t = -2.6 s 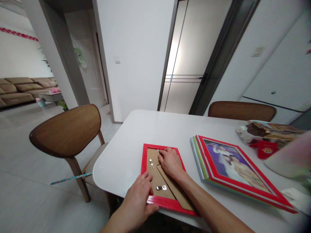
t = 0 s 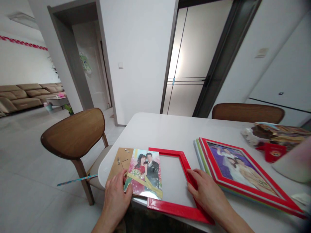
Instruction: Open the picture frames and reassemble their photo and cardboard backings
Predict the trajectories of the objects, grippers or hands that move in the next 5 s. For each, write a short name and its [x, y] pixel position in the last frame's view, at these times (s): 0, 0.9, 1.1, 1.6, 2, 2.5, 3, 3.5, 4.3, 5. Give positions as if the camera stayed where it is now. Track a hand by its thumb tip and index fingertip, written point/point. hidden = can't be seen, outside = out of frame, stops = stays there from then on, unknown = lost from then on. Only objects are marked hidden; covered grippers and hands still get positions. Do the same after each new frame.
brown cardboard backing: [122, 166] [122, 166] [122, 166] [122, 166] [127, 168] [134, 168] [171, 174] stops
wedding couple photo: [145, 173] [171, 173] [178, 180] [172, 175] [173, 173] [173, 173] hidden hidden hidden hidden
left hand: [128, 183]/[128, 171] [160, 174]/[155, 161] [159, 188]/[156, 169] [164, 202]/[167, 183] [119, 196]/[122, 173] [122, 189]/[123, 175] [166, 201]/[166, 187] [171, 216]/[167, 196] [167, 212]/[164, 197] [165, 215]/[163, 200]
right hand: [189, 180]/[186, 170] [183, 167]/[177, 158] [187, 170]/[181, 159] [180, 165]/[177, 162] [151, 179]/[149, 168] [147, 188]/[142, 165] [188, 196]/[183, 183] [186, 173]/[181, 171] [187, 174]/[182, 175] [174, 206]/[165, 203]

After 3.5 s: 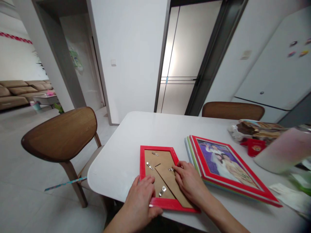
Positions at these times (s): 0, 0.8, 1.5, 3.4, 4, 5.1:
red picture frame: [162, 175] [162, 175] [162, 175] [191, 167] [236, 161] [153, 130]
brown cardboard backing: [161, 173] [161, 173] [161, 173] [185, 162] hidden hidden
wedding couple photo: hidden hidden hidden hidden [237, 159] [153, 128]
stack of colorful picture frames: [224, 166] [224, 166] [224, 166] [224, 166] [224, 166] [153, 136]
right hand: [177, 172]/[172, 169] [178, 172]/[173, 173] [164, 206]/[156, 203] [183, 168]/[173, 171] [249, 158]/[243, 153] [168, 130]/[173, 124]

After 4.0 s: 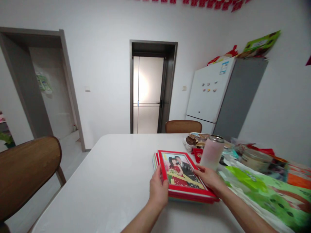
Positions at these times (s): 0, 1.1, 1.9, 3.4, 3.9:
red picture frame: [182, 173] [120, 155] [114, 155] [128, 224] [128, 221]
wedding couple photo: [181, 171] [120, 154] [114, 155] hidden hidden
stack of colorful picture frames: [183, 183] [121, 161] hidden [121, 160] [121, 160]
left hand: [169, 179]/[162, 164] [106, 156]/[104, 153] [100, 153]/[112, 168] outside [107, 224]/[109, 202]
right hand: [190, 168]/[188, 164] [133, 153]/[138, 146] [130, 150]/[127, 170] [146, 201]/[143, 187] [143, 204]/[140, 203]

